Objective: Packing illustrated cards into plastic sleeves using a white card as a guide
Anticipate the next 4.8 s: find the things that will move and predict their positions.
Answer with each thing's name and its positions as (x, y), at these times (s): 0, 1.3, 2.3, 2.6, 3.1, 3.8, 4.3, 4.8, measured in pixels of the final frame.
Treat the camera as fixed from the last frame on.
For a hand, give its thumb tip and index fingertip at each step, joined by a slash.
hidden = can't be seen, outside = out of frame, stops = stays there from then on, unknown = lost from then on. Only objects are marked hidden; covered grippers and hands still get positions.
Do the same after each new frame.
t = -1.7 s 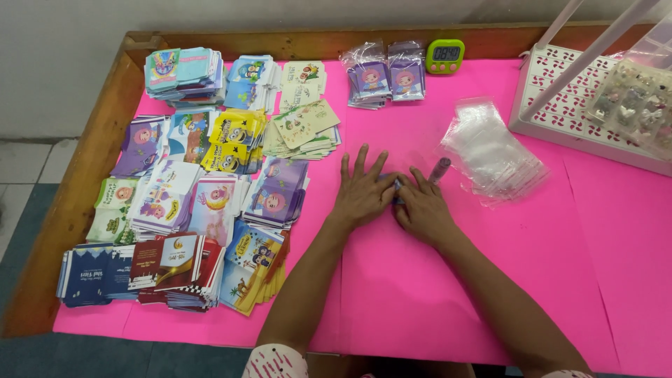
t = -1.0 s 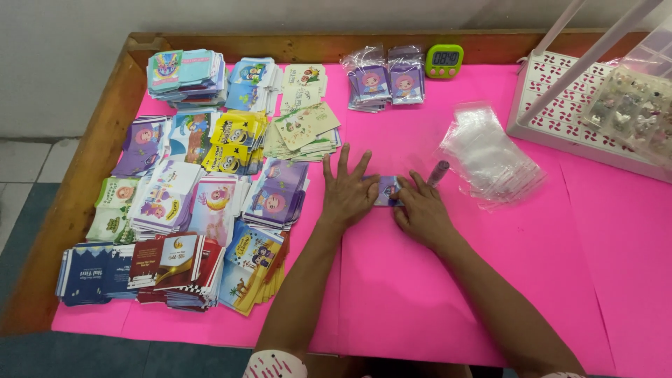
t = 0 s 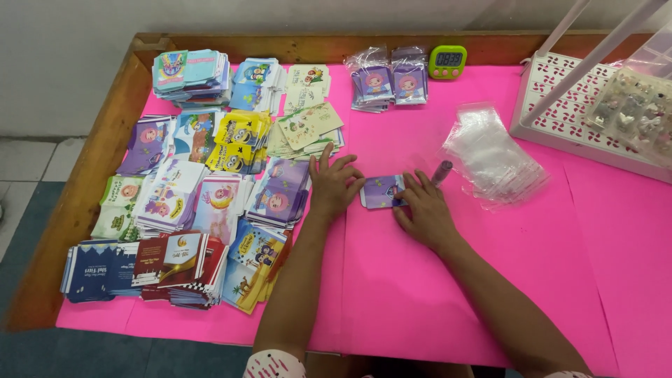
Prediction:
purple illustrated card stack: (384, 191) (384, 173) (383, 173) (382, 172) (382, 173) (391, 181) (390, 181) (383, 174)
small purple glue stick: (442, 172) (443, 173) (433, 134) stops
clear plastic sleeve: hidden hidden hidden hidden (481, 161) (421, 182) (416, 181) (414, 174)
left hand: (364, 179)/(360, 177) (376, 178)/(376, 152) (376, 177)/(376, 152) (376, 178)/(382, 162) (378, 177)/(385, 172) (393, 180)/(393, 180) (389, 179)/(392, 179) (376, 171)/(382, 173)
right hand: (395, 209)/(399, 196) (433, 183)/(464, 161) (422, 152)/(451, 126) (453, 167)/(468, 155) (456, 170)/(456, 169) (406, 192)/(404, 193) (407, 190)/(418, 175) (431, 183)/(445, 161)

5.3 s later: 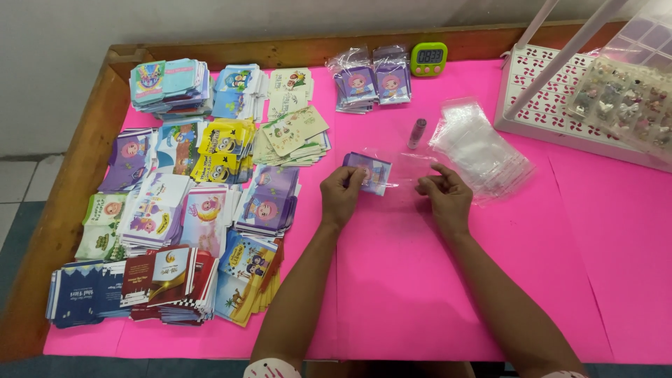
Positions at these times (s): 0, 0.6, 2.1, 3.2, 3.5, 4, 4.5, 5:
clear plastic sleeve: (399, 172) (390, 202) (397, 226) stops
left hand: (363, 171)/(365, 176) (357, 168)/(368, 164) (378, 186)/(374, 165) (384, 190)/(375, 162) (381, 189)/(374, 164) (380, 188)/(371, 164) (378, 185)/(376, 169) (380, 187)/(378, 168)
right hand: (422, 179)/(429, 166) (413, 187)/(409, 186) (402, 193)/(402, 192) (399, 204)/(399, 192) (400, 199)/(399, 191) (401, 201)/(400, 188) (401, 198)/(399, 191) (404, 194)/(399, 192)

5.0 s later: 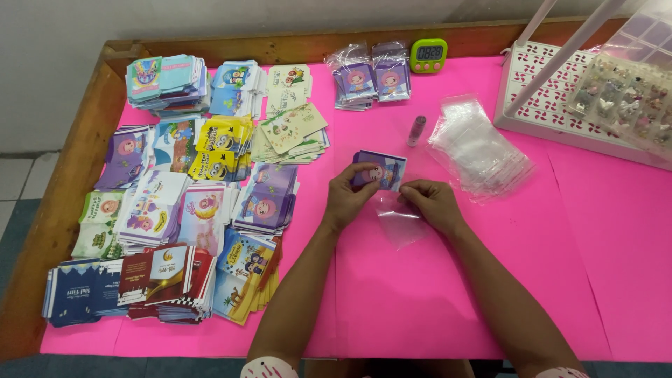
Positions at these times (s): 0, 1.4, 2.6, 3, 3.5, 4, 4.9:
purple illustrated card stack: (379, 170) (384, 188) (380, 199) (380, 201) (382, 203) (382, 203) (385, 195)
left hand: (379, 185)/(377, 165) (377, 189)/(376, 176) (381, 188)/(383, 179) (382, 191)/(385, 181) (383, 193)/(386, 174) (381, 192)/(385, 172) (388, 189)/(379, 156)

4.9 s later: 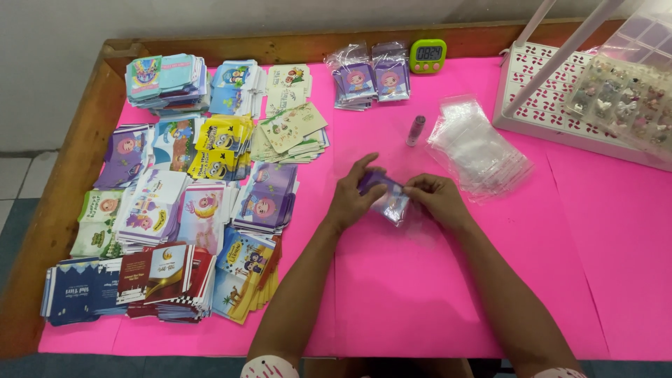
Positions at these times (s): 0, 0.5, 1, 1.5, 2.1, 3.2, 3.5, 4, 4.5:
purple illustrated card stack: (384, 195) (388, 176) (389, 176) (395, 190) (395, 196) (395, 203) (393, 202) (391, 203) (389, 198)
clear plastic sleeve: (399, 214) (404, 212) (397, 211) (396, 212) (395, 213) (395, 207) (393, 205) (392, 204) (389, 198)
left hand: (387, 190)/(378, 157) (383, 186)/(377, 151) (374, 182)/(370, 153) (378, 186)/(380, 165) (382, 186)/(382, 166) (382, 180)/(380, 180) (379, 179)/(379, 180) (387, 184)/(385, 178) (378, 180)/(380, 173)
right hand: (404, 190)/(403, 185) (409, 187)/(412, 174) (404, 197)/(406, 163) (407, 196)/(412, 159) (403, 197)/(402, 168) (405, 203)/(403, 168) (404, 208)/(403, 168) stops

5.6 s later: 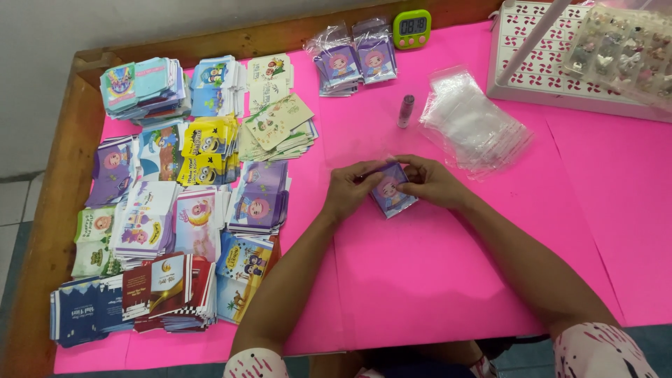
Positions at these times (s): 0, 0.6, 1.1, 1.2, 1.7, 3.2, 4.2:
purple illustrated card stack: (392, 189) (392, 190) (393, 189) (392, 186) (389, 171) (340, 83) (336, 61)
clear plastic sleeve: (392, 189) (392, 190) (393, 189) (392, 186) (388, 168) (339, 78) (334, 56)
left hand: (382, 173)/(386, 161) (384, 176)/(387, 163) (385, 177)/(387, 162) (383, 174)/(383, 155) (365, 162)/(358, 140) (332, 110)/(321, 84) (333, 77)/(320, 69)
right hand: (396, 190)/(386, 160) (396, 189)/(388, 159) (394, 186)/(387, 159) (394, 183)/(388, 159) (400, 178)/(397, 169) (397, 171)/(391, 162) (399, 174)/(392, 167)

